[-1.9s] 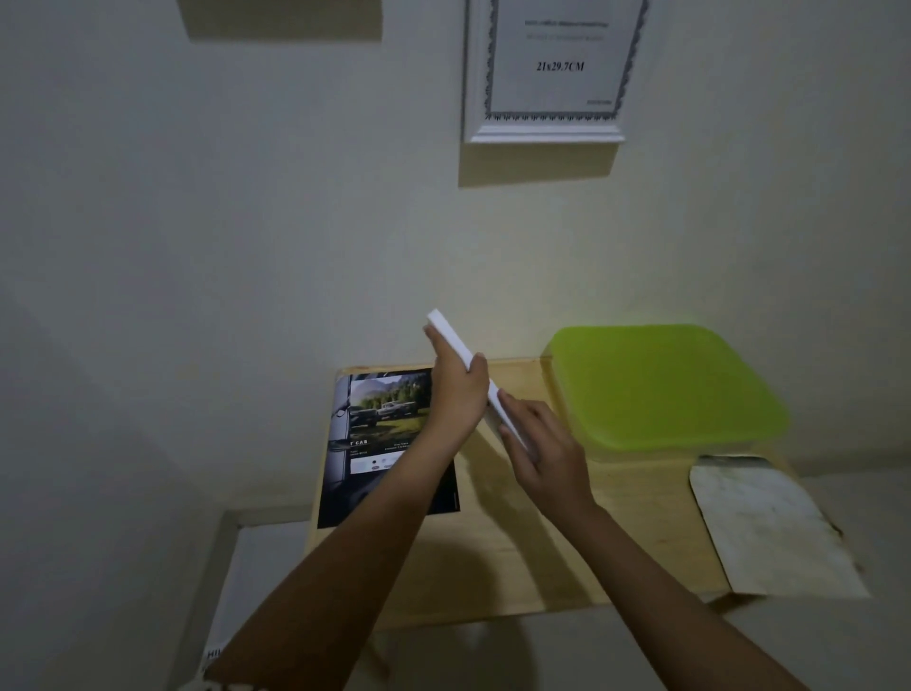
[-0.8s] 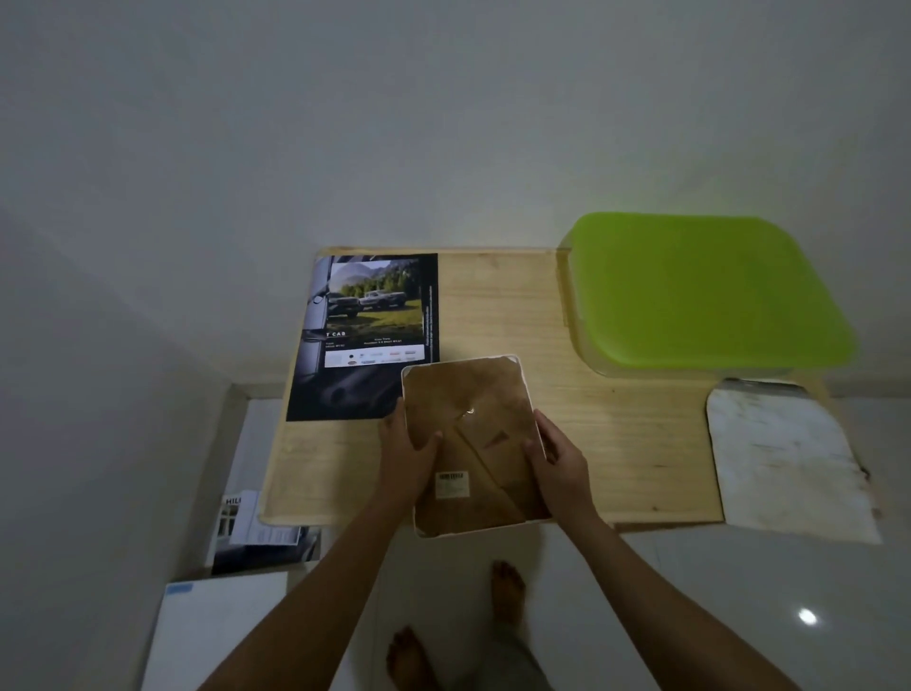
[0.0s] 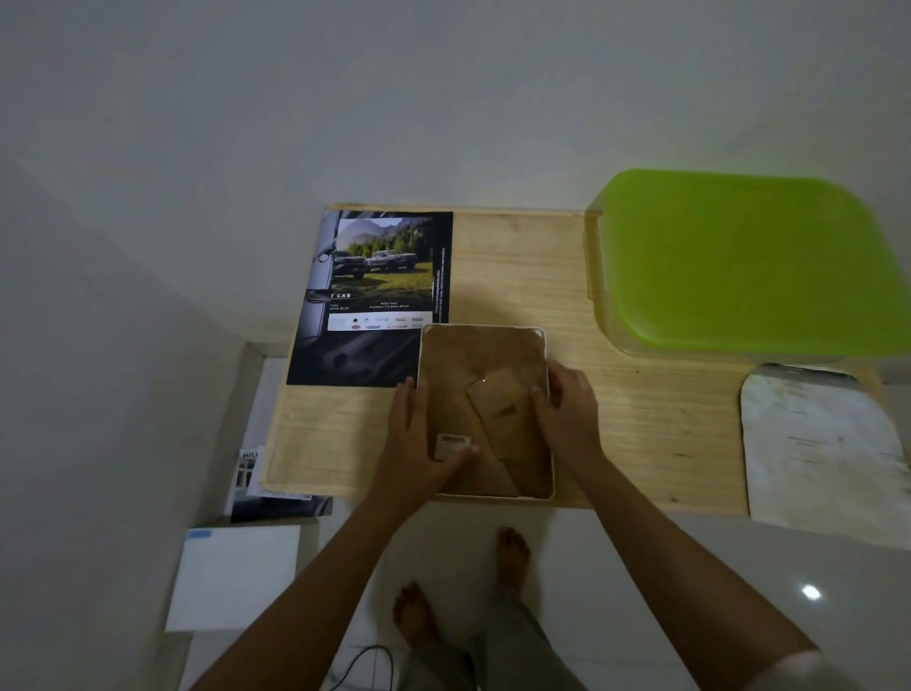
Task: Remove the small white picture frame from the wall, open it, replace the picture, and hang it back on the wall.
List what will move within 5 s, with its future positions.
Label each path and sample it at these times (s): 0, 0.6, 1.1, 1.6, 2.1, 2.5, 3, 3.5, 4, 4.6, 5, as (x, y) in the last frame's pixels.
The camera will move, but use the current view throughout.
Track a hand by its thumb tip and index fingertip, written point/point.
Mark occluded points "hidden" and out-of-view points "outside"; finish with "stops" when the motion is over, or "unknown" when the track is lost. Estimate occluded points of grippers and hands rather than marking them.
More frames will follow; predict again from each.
small white picture frame: (485, 410) (485, 410) (485, 413) (485, 411) (486, 410) (479, 415) (478, 420) (469, 429) stops
brown backing board: (485, 410) (485, 411) (488, 411) (487, 408) (486, 403) (519, 413) (558, 431) (599, 459) (604, 449) stops
left hand: (480, 445)/(419, 373) (485, 492)/(419, 398) (484, 492)/(419, 397) (483, 493)/(418, 397) (486, 490)/(416, 395) (477, 502)/(413, 403) (473, 505)/(414, 408) (462, 521)/(404, 420) (460, 520)/(402, 418) (461, 510)/(399, 415) (461, 508)/(400, 416)
right hand: (536, 386)/(543, 359) (519, 355)/(539, 327) (526, 342)/(538, 328) (527, 344)/(539, 325) (535, 394)/(551, 356) (571, 404)/(580, 367) (571, 434)/(592, 408) (534, 466)/(571, 419) (555, 458)/(574, 414) (483, 388)/(495, 367) (471, 392)/(506, 346)

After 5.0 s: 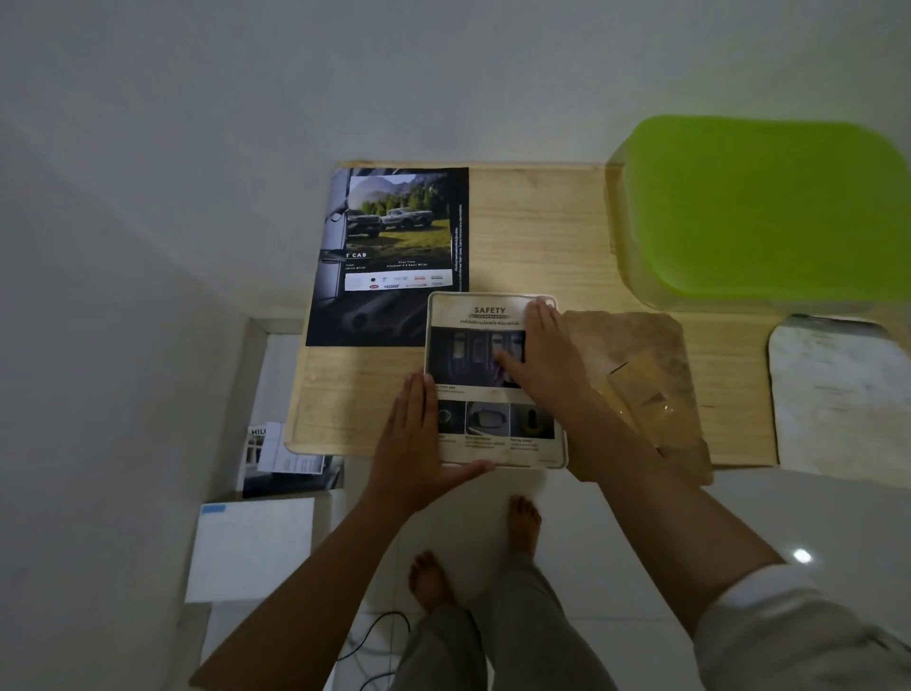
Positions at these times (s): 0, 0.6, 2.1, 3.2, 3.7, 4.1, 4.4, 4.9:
SAFETY brochure page: (495, 379) (492, 374) (595, 349) (864, 413) (855, 409) stops
left hand: (493, 462)/(425, 373) (494, 458)/(425, 370) (548, 397)/(516, 336) (831, 443)/(830, 404) (826, 434)/(805, 394) (732, 377)/(721, 358) (514, 287)/(501, 299) (395, 266)/(369, 234)
right hand: (496, 349)/(530, 301) (535, 380)/(548, 340) (656, 380)/(692, 321) outside outside (784, 389)/(773, 368) (581, 305)/(577, 276) (420, 234)/(445, 186)

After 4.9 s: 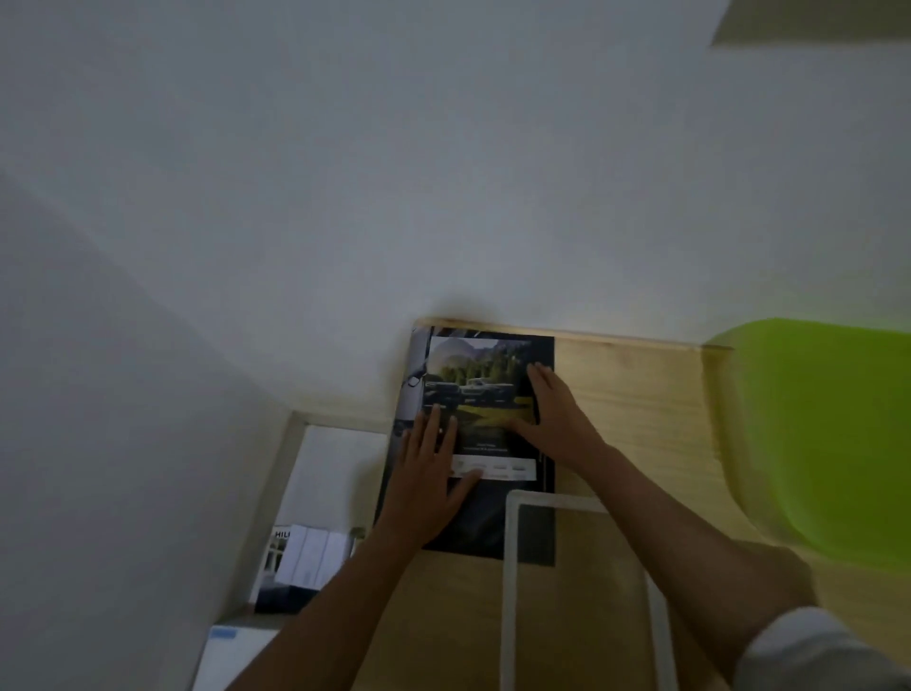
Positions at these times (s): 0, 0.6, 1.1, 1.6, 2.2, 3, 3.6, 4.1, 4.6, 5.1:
pickup truck picture: (480, 406) (478, 394) (477, 395) (475, 394) (578, 409) (643, 630) (599, 629) (588, 624) (583, 618) (572, 613)
left hand: (482, 467)/(450, 411) (479, 444)/(448, 391) (479, 443)/(447, 393) (475, 426)/(445, 383) (568, 426)/(550, 386) (632, 676)/(616, 588) (524, 632)/(535, 591) (535, 647)/(518, 583) (525, 635)/(508, 576) (512, 636)/(502, 577)
right hand: (505, 417)/(534, 362) (479, 400)/(515, 335) (514, 413)/(532, 374) (512, 425)/(526, 385) (597, 466)/(617, 401) (667, 615)/(684, 548) (652, 627)/(656, 569) (628, 625)/(649, 573) (619, 625)/(640, 589) (610, 623)/(633, 576)

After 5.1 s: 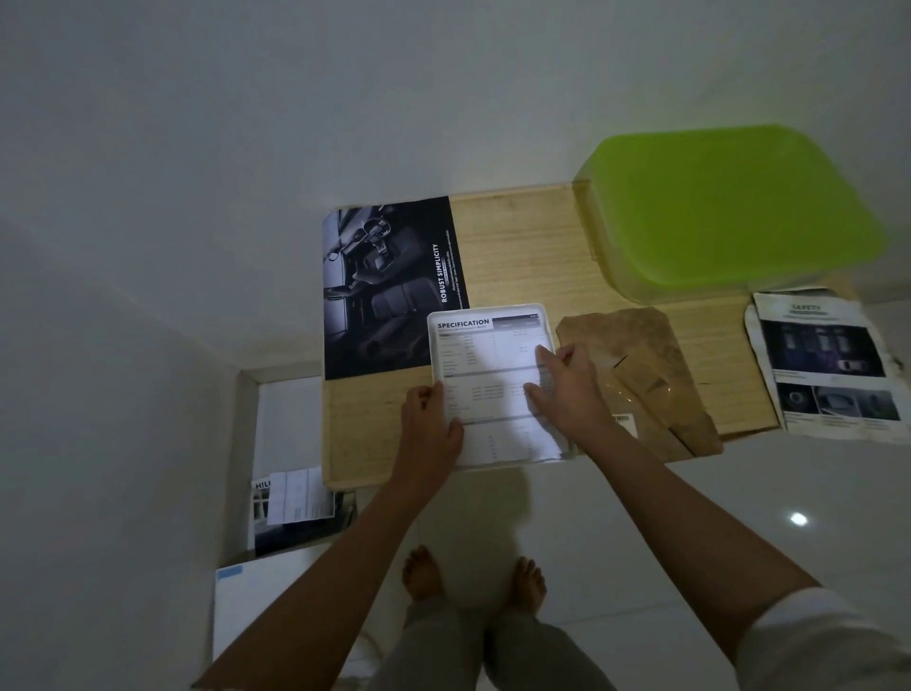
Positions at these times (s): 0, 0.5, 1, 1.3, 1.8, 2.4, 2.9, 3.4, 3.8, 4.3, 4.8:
brown backing board: (638, 385) (638, 385) (653, 400) (652, 402) (661, 405) (505, 397) (499, 397) (497, 386) stops
left hand: (457, 415)/(441, 380) (589, 386)/(579, 365) (661, 411)/(632, 380) (648, 408)/(605, 372) (639, 397)/(606, 356) (469, 394)/(440, 358) (492, 412)/(437, 356) (484, 398)/(434, 354) (484, 399)/(436, 355) (481, 431)/(437, 373) (480, 431)/(438, 374)
right hand: (528, 386)/(540, 352) (631, 381)/(633, 348) (690, 402)/(679, 372) (708, 404)/(719, 365) (708, 394)/(725, 379) (544, 379)/(556, 364) (543, 388)/(557, 352) (532, 373)/(549, 336) (530, 373)/(544, 340) (526, 425)/(550, 352) (528, 423)/(553, 355)

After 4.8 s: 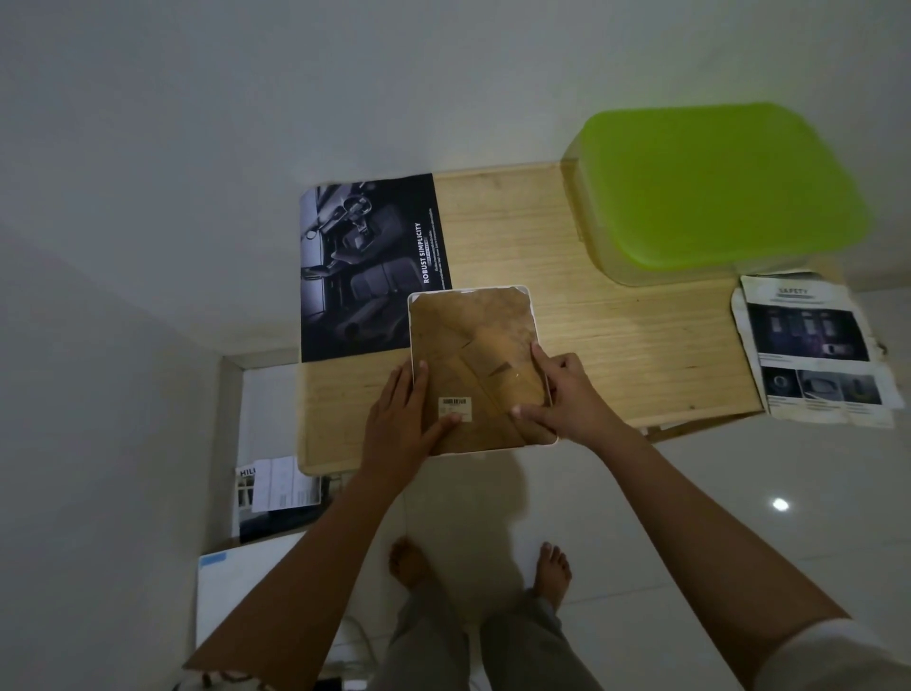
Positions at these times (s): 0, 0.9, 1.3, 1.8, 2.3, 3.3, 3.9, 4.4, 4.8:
small white picture frame: (478, 369) (478, 366) (463, 344) (453, 250) (500, 223) hidden hidden hidden hidden
brown backing board: (478, 369) (478, 366) (461, 344) hidden hidden hidden hidden hidden hidden
left hand: (460, 414)/(418, 357) (452, 409)/(417, 361) (456, 327)/(435, 293) (458, 226)/(397, 164) (432, 173)/(401, 116) unknown
right hand: (510, 407)/(537, 338) (518, 393)/(543, 349) (523, 338)/(522, 307) (472, 302)/(469, 255) (575, 241)/(569, 219) unknown

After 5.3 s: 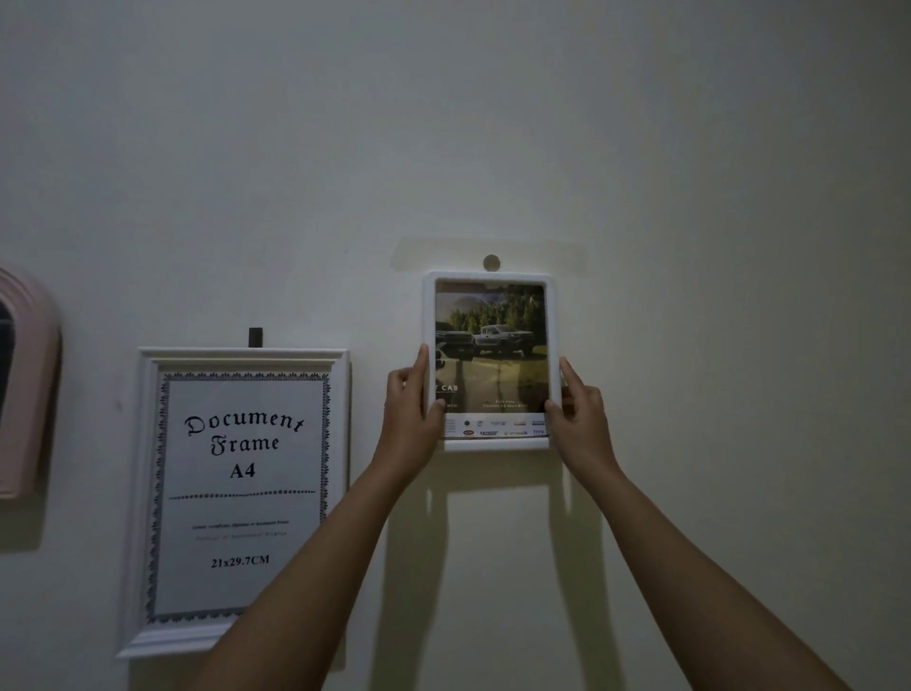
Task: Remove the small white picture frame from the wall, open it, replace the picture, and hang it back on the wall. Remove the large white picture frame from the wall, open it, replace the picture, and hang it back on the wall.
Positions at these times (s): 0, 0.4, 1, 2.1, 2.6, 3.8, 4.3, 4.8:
large white document frame: (238, 496) (238, 496) (238, 496) (237, 483) (215, 499) outside outside hidden
left hand: (441, 395)/(420, 342) (441, 396)/(427, 345) (443, 397)/(427, 350) (143, 547)/(101, 501) (85, 588)/(80, 530) outside outside outside
right hand: (552, 396)/(565, 355) (560, 400)/(568, 362) (562, 397)/(571, 361) (314, 548)/(339, 502) (311, 576)/(329, 521) outside unknown

